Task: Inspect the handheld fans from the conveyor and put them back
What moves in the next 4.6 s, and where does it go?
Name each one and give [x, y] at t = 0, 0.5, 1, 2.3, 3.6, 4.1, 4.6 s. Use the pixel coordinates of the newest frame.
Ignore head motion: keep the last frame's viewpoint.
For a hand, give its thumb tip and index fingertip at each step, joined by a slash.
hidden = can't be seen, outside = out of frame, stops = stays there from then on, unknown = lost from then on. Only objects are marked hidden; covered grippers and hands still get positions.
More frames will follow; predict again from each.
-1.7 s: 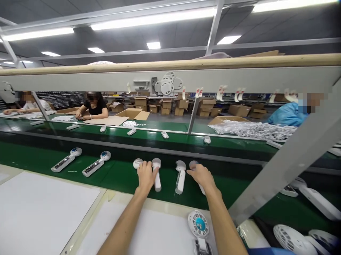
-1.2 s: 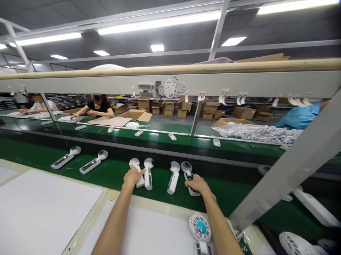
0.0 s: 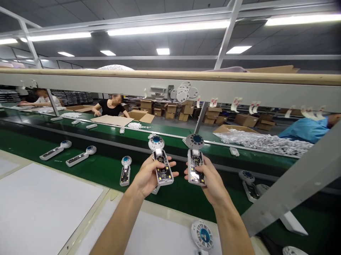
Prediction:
white handheld fan: [161, 160] [166, 163] [163, 162] [162, 164] [130, 161] [139, 163] [152, 168]
white handheld fan: [196, 160] [195, 162] [193, 162] [197, 163] [241, 223] hidden hidden
left hand: [166, 165]/[165, 156] [173, 177]/[173, 159] [170, 176]/[170, 158] [169, 177]/[170, 159] [153, 157]/[147, 157] [167, 164]/[159, 158] [156, 172]/[151, 169]
right hand: [194, 166]/[194, 154] [192, 169]/[195, 152] [191, 170]/[194, 150] [193, 169]/[198, 149] [250, 185]/[248, 177] unknown

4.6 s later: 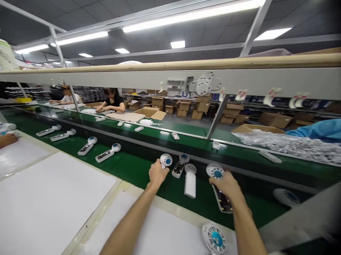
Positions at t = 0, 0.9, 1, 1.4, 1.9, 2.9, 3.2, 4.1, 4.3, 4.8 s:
white handheld fan: [164, 164] [130, 151] stops
white handheld fan: [181, 166] [181, 166] [172, 157] [166, 157] [155, 145] hidden hidden hidden [235, 137] [211, 136]
white handheld fan: [190, 180] [190, 180] [179, 170] [180, 172] [190, 168] [234, 152] [231, 150] [234, 151] [233, 152] [224, 150]
left hand: [167, 169]/[162, 165] [168, 170]/[165, 164] [167, 169]/[164, 163] [161, 167]/[157, 162] [157, 154]/[155, 154] [184, 153]/[179, 140] [183, 153]/[179, 139] [188, 156]/[183, 143] [188, 156]/[183, 143] [188, 155]/[180, 139]

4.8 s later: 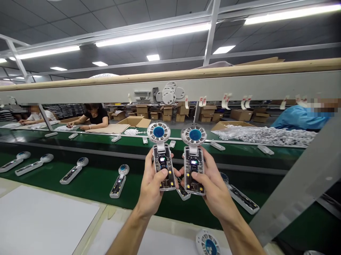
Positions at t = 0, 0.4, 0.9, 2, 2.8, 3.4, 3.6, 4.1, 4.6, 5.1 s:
white handheld fan: [163, 157] [152, 175] [134, 177] [120, 181] stops
white handheld fan: [194, 159] [225, 179] [248, 207] [171, 189] stops
white handheld fan: [182, 188] [182, 188] [182, 188] [140, 175] [121, 165] [149, 160] [156, 163] stops
white handheld fan: [239, 195] [239, 195] [239, 195] [192, 185] [189, 175] [186, 163] [185, 163] [181, 164] stops
left hand: [168, 165]/[160, 149] [160, 162]/[150, 158] [144, 161]/[140, 165] [152, 176]/[147, 173] [129, 166]/[123, 166] [152, 162]/[149, 159] [161, 170]/[156, 155] [163, 172]/[158, 155] [164, 171]/[158, 155] [162, 169]/[157, 154]
right hand: [191, 169]/[196, 146] [203, 168]/[207, 166] [241, 193]/[245, 196] [191, 190]/[195, 187] unknown

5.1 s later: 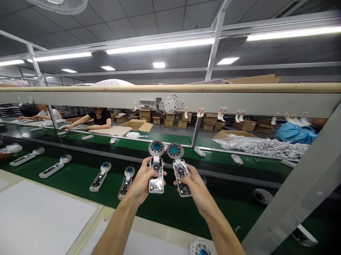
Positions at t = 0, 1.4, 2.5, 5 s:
white handheld fan: [156, 167] [159, 164] [163, 162] hidden
white handheld fan: [180, 169] [190, 165] [196, 163] [188, 196]
right hand: [181, 175]/[181, 164] [184, 172]/[189, 157] [184, 176]/[191, 157] [181, 184]/[184, 183]

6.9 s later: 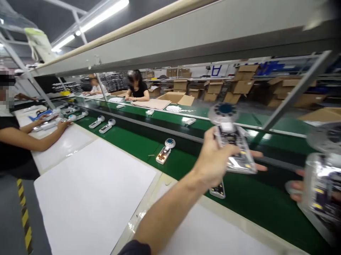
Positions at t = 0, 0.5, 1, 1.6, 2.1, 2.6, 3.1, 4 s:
white handheld fan: [232, 139] [236, 138] [241, 137] [266, 153] [264, 152] [220, 142] [222, 154] [215, 171]
white handheld fan: hidden hidden outside outside outside outside outside [256, 188]

